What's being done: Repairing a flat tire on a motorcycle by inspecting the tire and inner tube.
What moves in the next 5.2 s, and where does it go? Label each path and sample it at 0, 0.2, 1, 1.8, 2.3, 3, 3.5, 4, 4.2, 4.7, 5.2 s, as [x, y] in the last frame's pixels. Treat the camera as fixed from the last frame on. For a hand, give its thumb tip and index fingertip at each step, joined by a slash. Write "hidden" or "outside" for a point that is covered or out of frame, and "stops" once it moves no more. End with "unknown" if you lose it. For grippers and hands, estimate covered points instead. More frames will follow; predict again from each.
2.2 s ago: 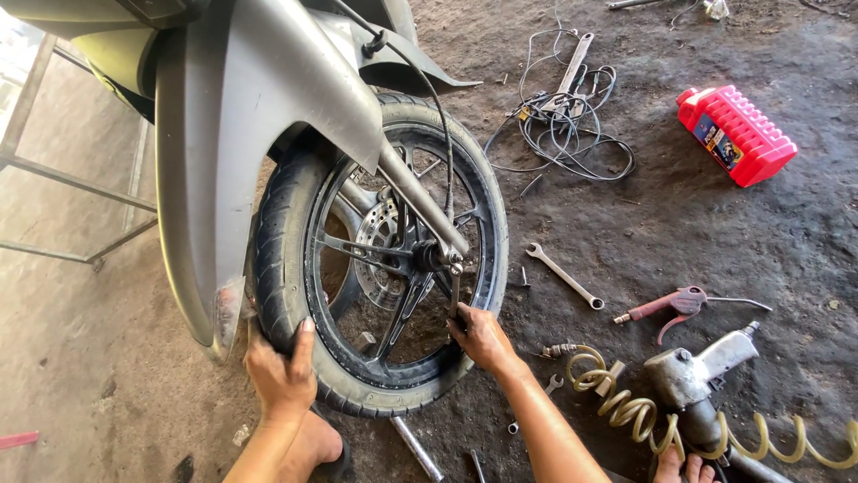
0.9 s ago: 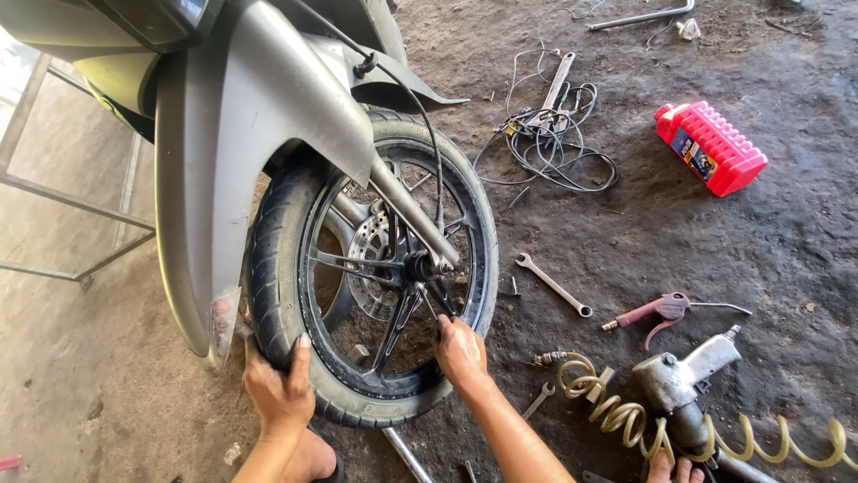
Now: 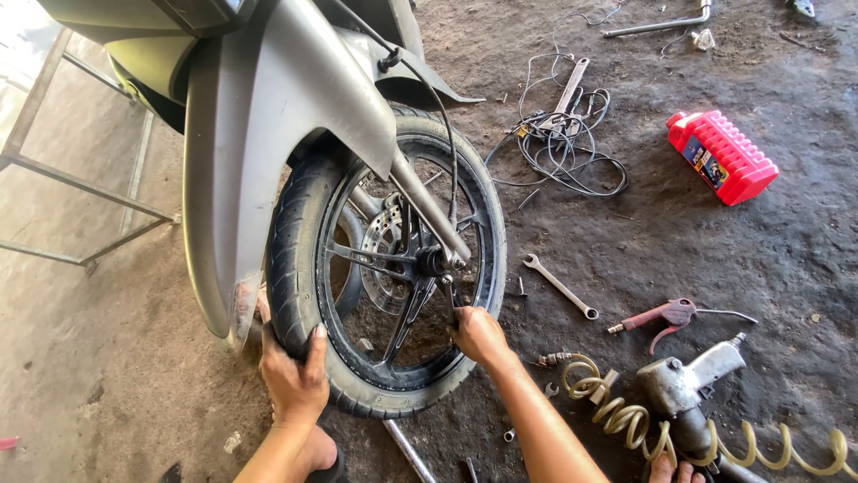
steel combination wrench: [453, 306] [452, 305] [450, 295] [454, 291] stops
left hand: [318, 328]/[295, 317] [316, 330]/[297, 320] [319, 331]/[299, 322] [310, 295]/[238, 274] [312, 316]/[273, 300] [288, 288]/[253, 274] [290, 295]/[255, 277] [287, 295]/[261, 277] [291, 296]/[261, 281] [290, 297]/[248, 277] [292, 298]/[242, 278]
right hand: [452, 326]/[451, 326] [452, 324]/[451, 323] [449, 325]/[449, 319] [456, 316]/[454, 313] [457, 313]/[457, 309] [459, 302]/[460, 311] [458, 306]/[467, 310] [458, 312]/[463, 304] stops

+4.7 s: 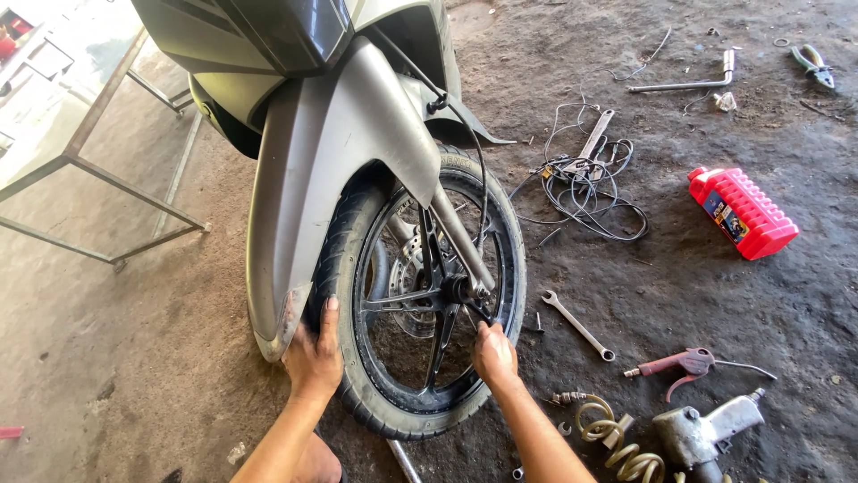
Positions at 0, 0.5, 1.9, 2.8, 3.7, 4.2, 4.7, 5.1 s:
left hand: [333, 304]/[295, 283] [335, 304]/[289, 283] [327, 331]/[352, 299] [350, 305]/[304, 293] [351, 305]/[305, 293] [350, 305]/[307, 294] [349, 307]/[317, 299] [348, 309]/[317, 303]

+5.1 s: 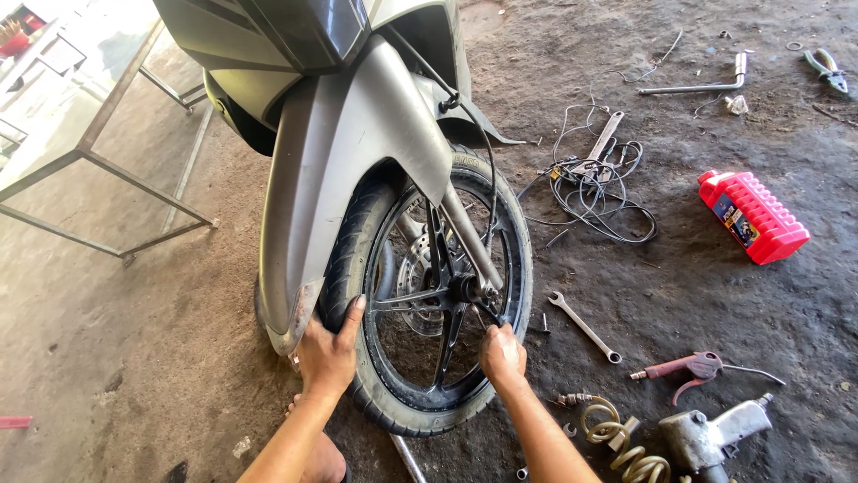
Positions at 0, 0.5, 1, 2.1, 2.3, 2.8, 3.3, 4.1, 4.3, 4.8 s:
steel combination wrench: [491, 315] [491, 316] [493, 317] [491, 316] [493, 319] [494, 320] [642, 394] stops
left hand: [360, 304]/[328, 298] [363, 306]/[323, 299] [365, 305]/[335, 297] [359, 305]/[317, 285] [363, 306]/[319, 288] [365, 313]/[338, 323] [369, 326]/[324, 323] [422, 422]/[375, 419] [424, 420]/[378, 419] [394, 400]/[366, 388]
right hand: [494, 330]/[496, 337] [493, 330]/[496, 339] [494, 330]/[498, 340] [491, 332]/[495, 336] [497, 331]/[494, 336] [486, 338]/[492, 337] [490, 409]/[465, 411] [446, 418]/[417, 424] [449, 413]/[423, 423] [447, 429]/[431, 431]

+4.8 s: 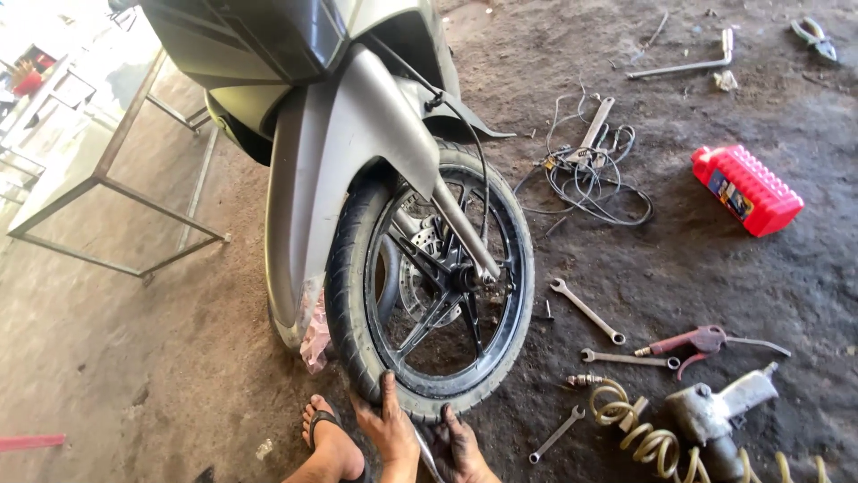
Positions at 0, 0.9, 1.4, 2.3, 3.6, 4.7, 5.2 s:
left hand: [389, 372]/[364, 365] [418, 385]/[377, 387] [392, 366]/[367, 355] [366, 338]/[347, 332] [365, 331]/[356, 336] [366, 341]/[343, 334] [366, 339]/[342, 333]
right hand: [447, 403]/[432, 407] [433, 393]/[421, 398] [424, 398]/[399, 399] [416, 399]/[390, 401] [423, 391]/[405, 387] [443, 390]/[423, 393] [479, 388]/[461, 394]

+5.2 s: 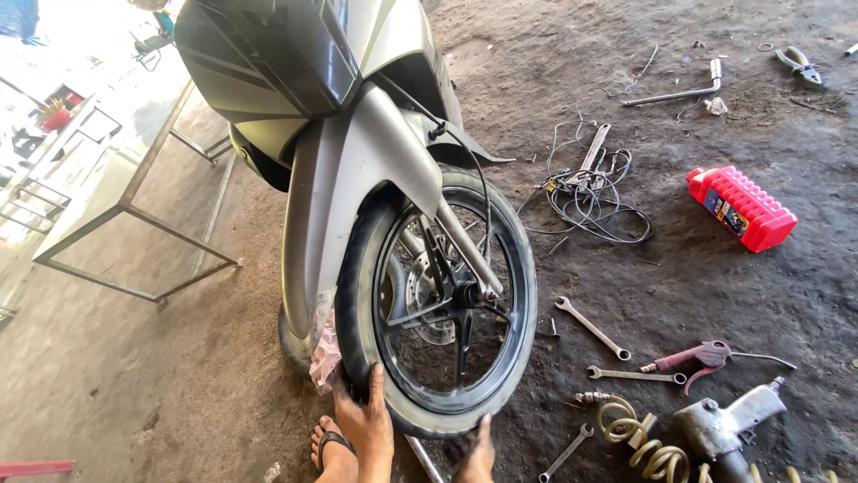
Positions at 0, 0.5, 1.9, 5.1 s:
motorcycle front wheel: [436, 303] [436, 303] [439, 303] [447, 319]
left hand: [377, 364]/[354, 359] [378, 363]/[355, 358] [394, 378]/[382, 372] unknown
right hand: [491, 413]/[474, 419] [464, 415]/[437, 416] [425, 418]/[409, 415] [554, 283]/[545, 282]

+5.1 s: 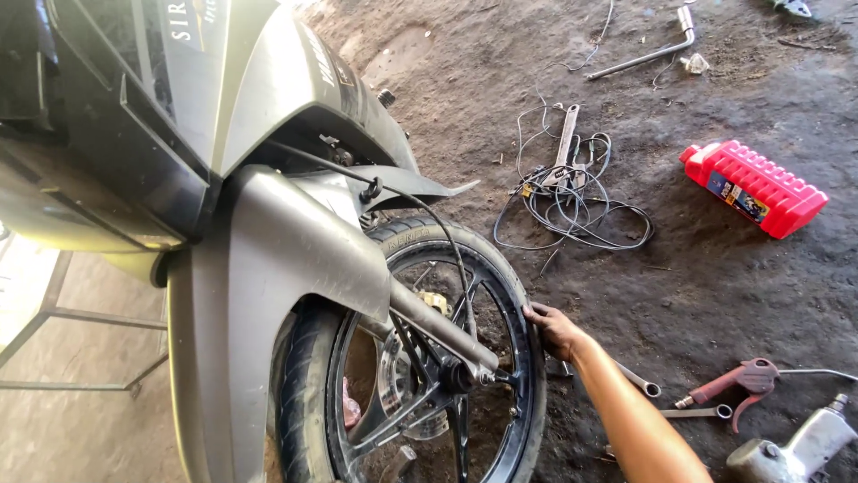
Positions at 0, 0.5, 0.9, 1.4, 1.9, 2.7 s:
motorcycle front wheel: [413, 376] [414, 376] [418, 380] [402, 395] [393, 429] [413, 413]
right hand: [524, 308]/[515, 304] [519, 298]/[514, 299] [535, 368]/[544, 368] [614, 435]/[615, 428] outside/[483, 480] outside

